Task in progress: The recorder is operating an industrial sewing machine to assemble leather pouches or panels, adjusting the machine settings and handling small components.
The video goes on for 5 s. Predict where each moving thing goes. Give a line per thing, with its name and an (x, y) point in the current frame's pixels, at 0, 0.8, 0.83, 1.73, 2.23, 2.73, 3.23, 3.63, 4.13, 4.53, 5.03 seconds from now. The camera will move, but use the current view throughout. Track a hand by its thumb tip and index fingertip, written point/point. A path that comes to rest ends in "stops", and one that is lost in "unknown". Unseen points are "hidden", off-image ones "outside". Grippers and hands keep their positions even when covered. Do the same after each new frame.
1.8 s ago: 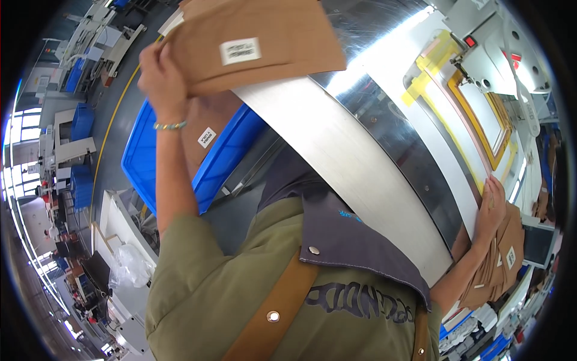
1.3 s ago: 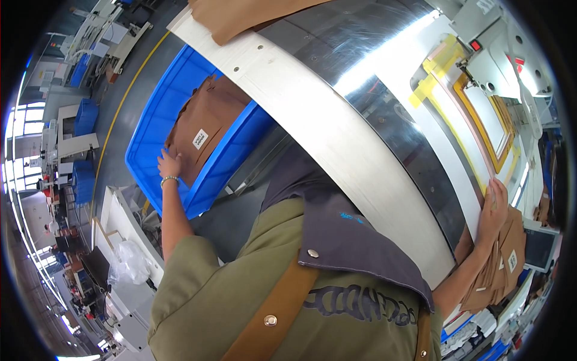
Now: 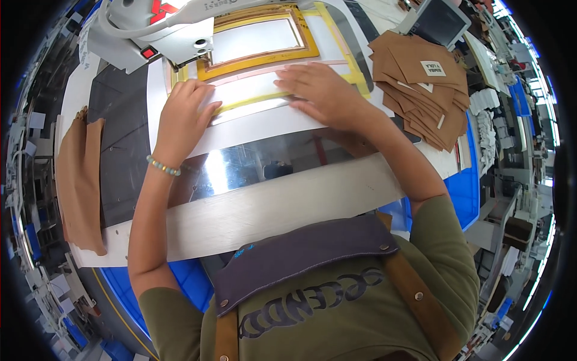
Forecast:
thin white backing sheet: (251, 89) (238, 90) (239, 91) (223, 58) (254, 47) (253, 45) (250, 45) (248, 43) (254, 43) stops
large plain brown panel: (79, 180) (79, 180) (79, 180) (79, 180) (79, 180) (79, 180) (79, 180) (79, 180) (83, 186) (87, 182) (137, 135)
left hand: (212, 105)/(212, 92) (221, 101)/(217, 102) (223, 101)/(221, 103) (220, 107)/(204, 83) (218, 106)/(204, 80) (213, 105)/(202, 82) (215, 103)/(202, 81) (213, 103)/(199, 77) (109, 152)/(102, 145) (105, 152)/(105, 152) (148, 175)/(144, 160)
right hand: (297, 100)/(286, 81) (251, 89)/(239, 81) (245, 91)/(235, 85) (236, 61)/(236, 60) (287, 35)/(287, 35) (296, 49)/(296, 49) (295, 46)/(294, 51) (280, 25)/(272, 32) (280, 45)/(261, 38) (315, 54)/(303, 50) (205, 119)/(192, 117)

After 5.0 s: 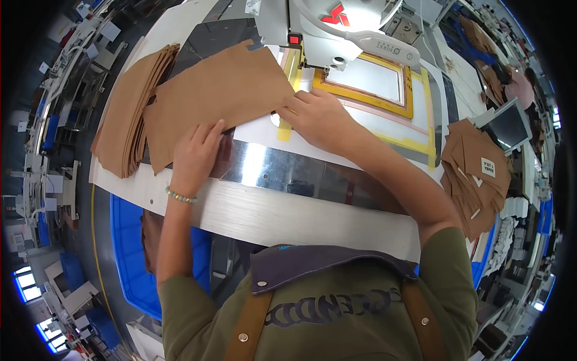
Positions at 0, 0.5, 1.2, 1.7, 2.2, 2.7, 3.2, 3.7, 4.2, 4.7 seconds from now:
large plain brown panel: (216, 97) (231, 88) (358, 79) (381, 83) stops
left hand: (216, 139)/(220, 124) (169, 149)/(173, 137) (267, 92)/(277, 81) (283, 99)/(294, 80) (279, 103)/(287, 83) (280, 105)/(289, 84) (284, 74)/(284, 61) (282, 78)/(277, 68) (274, 76)/(269, 68) (271, 68)/(266, 55)
right hand: (296, 121)/(286, 112) (294, 113)/(292, 114) (409, 133)/(406, 128) (416, 140)/(423, 125) (417, 142)/(423, 124) (413, 150)/(422, 126) (419, 109)/(421, 87) (413, 113)/(419, 94) (420, 112)/(427, 93) (485, 162)/(488, 160)

